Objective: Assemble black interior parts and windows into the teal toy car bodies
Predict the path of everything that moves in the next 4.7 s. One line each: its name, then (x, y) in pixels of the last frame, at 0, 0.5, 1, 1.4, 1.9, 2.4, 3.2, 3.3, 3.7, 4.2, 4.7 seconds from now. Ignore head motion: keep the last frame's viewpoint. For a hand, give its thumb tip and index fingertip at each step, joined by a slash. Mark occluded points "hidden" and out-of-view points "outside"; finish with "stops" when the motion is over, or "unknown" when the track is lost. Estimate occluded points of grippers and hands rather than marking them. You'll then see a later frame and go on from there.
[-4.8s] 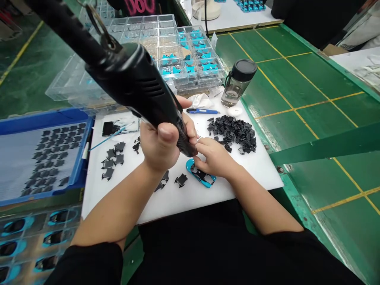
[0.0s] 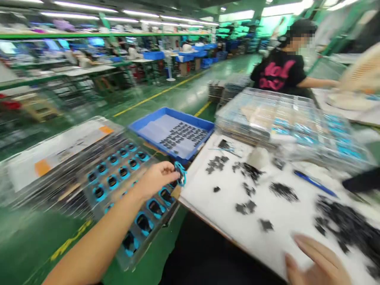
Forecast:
teal toy car body: (180, 173) (324, 264) (316, 248) (319, 255) (311, 251) (311, 251) (288, 242) (282, 239) (274, 237) stops
black plastic interior panel: (241, 209) (241, 209) (241, 209) (238, 211) (238, 204) (238, 219) (239, 200) (245, 205) (292, 244) (280, 240) (277, 240)
left hand: (180, 171)/(173, 174) (262, 235)/(254, 225) (224, 199)/(222, 190) (233, 211)/(229, 208) (235, 212)/(231, 203) (231, 217)/(238, 218) (230, 201)/(233, 195) (231, 207)/(241, 203) (281, 265)/(288, 256) (278, 255)/(279, 249) (275, 256)/(276, 250)
right hand: (274, 246)/(282, 231) (328, 277)/(311, 241) (322, 250)/(300, 229) (320, 255)/(302, 237) (304, 247)/(296, 234) (311, 247)/(297, 234) (295, 233)/(280, 225) (290, 231)/(276, 224) (282, 233)/(270, 223) (285, 236)/(269, 220) (283, 235)/(264, 221)

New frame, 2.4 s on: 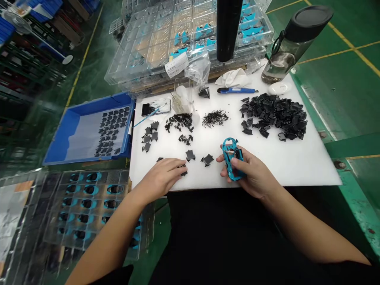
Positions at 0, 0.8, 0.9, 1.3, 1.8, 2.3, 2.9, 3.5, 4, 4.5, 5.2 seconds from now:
teal toy car body: (233, 159) (222, 163) (217, 164) (211, 167) (210, 168) (209, 170) (209, 170) (202, 182) stops
black plastic interior panel: (183, 173) (173, 160) (173, 163) (210, 170) (209, 169) (208, 171) (207, 172) (205, 181) stops
left hand: (179, 175)/(188, 170) (168, 165)/(170, 157) (169, 170)/(171, 162) (208, 192)/(213, 180) (211, 182)/(214, 175) (208, 185)/(213, 177) (208, 184)/(213, 176) (188, 178)/(187, 157) (188, 175)/(191, 166) (188, 180)/(190, 169) (194, 179)/(193, 169)
right hand: (229, 159)/(226, 151) (227, 150)/(212, 154) (223, 151)/(209, 156) (218, 157)/(204, 159) (219, 159)/(204, 156) (215, 161)/(202, 159) (215, 162)/(204, 158) (207, 169)/(198, 172) (208, 183)/(202, 177) (208, 185)/(199, 181) (207, 181)/(202, 184)

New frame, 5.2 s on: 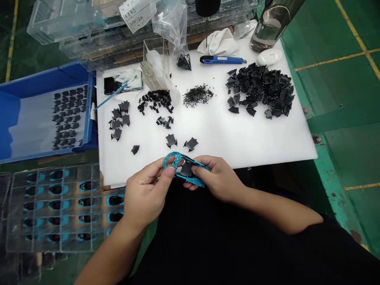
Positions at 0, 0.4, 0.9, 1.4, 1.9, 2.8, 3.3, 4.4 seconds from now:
teal toy car body: (186, 169) (185, 169) (185, 169) (185, 166) (187, 168) (199, 163) (220, 147) (201, 151)
black plastic interior panel: (187, 169) (186, 168) (186, 169) (186, 166) (188, 167) (199, 163) (219, 145) (201, 151)
small black window piece: (135, 149) (135, 149) (135, 149) (135, 149) (135, 149) (135, 149) (135, 149) (156, 145)
left hand: (174, 167)/(173, 156) (174, 168)/(173, 156) (173, 173)/(173, 158) (174, 165)/(173, 154) (175, 168)/(175, 155) (186, 159)/(191, 150) (127, 150)/(126, 147) (156, 148)/(156, 143)
right hand: (190, 168)/(184, 171) (189, 168)/(185, 171) (192, 174)/(191, 175) (189, 169)/(188, 171) (188, 168)/(188, 170) (196, 162)/(196, 166) (226, 130)/(209, 143) (205, 136)/(189, 145)

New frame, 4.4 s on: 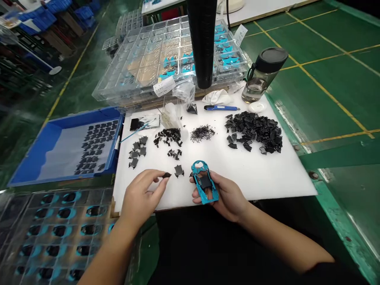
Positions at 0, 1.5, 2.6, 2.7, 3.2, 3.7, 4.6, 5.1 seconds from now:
teal toy car body: (204, 182) (213, 195) (212, 183) stops
black plastic interior panel: (204, 182) (213, 197) (212, 184) stops
white needle-tip glue bottle: (185, 134) (185, 134) (159, 147) (166, 149) (186, 162) (188, 163) (183, 162) (181, 162)
left hand: (167, 178)/(167, 173) (181, 156)/(179, 150) (164, 153)/(166, 143) (169, 155)/(168, 145) (193, 171)/(192, 157) (197, 171)/(194, 158) unknown
right hand: (208, 169)/(194, 176) (205, 173)/(200, 173) (203, 164)/(204, 168) (203, 163)/(204, 167) stops

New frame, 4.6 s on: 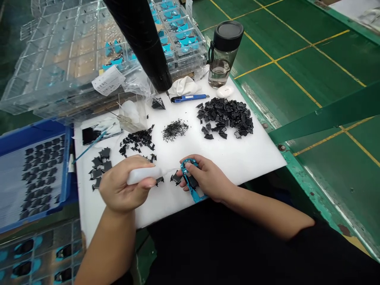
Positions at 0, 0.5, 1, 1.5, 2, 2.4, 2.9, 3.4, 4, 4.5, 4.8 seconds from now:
white needle-tip glue bottle: (153, 173) (150, 174) (89, 182) (88, 121) (60, 150) (148, 159) (131, 158) (133, 158) (125, 157) (70, 107) (105, 130)
thin dark pick: hidden hidden hidden hidden (107, 135) (176, 158) (170, 163) (169, 161) (166, 159) hidden hidden

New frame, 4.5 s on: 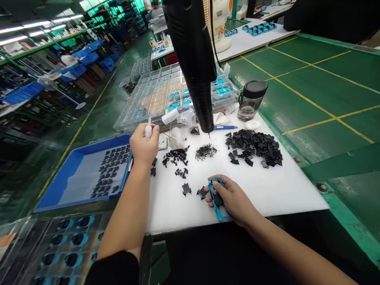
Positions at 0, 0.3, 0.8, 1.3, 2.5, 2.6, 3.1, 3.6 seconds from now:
teal toy car body: (219, 199) (219, 199) (220, 199) (227, 195) (228, 197) (227, 196) (225, 196) (221, 196)
white needle-tip glue bottle: (148, 131) (161, 146) (188, 152) stops
thin teal brush: (145, 155) (145, 155) (145, 155) (145, 155) (141, 145) (142, 142) (111, 169) (167, 203)
left hand: (157, 127)/(156, 128) (166, 141)/(168, 142) (195, 155)/(191, 150) (127, 159)/(133, 160) (129, 143)/(131, 143) (128, 143)/(131, 142) (76, 176)/(85, 178) (150, 210)/(150, 210)
right hand: (212, 179)/(209, 181) (212, 178)/(210, 180) (211, 179)/(210, 180) (222, 174)/(219, 172) (219, 177)/(221, 173) (219, 177)/(219, 173) (216, 178)/(215, 178) (221, 176)/(205, 182)

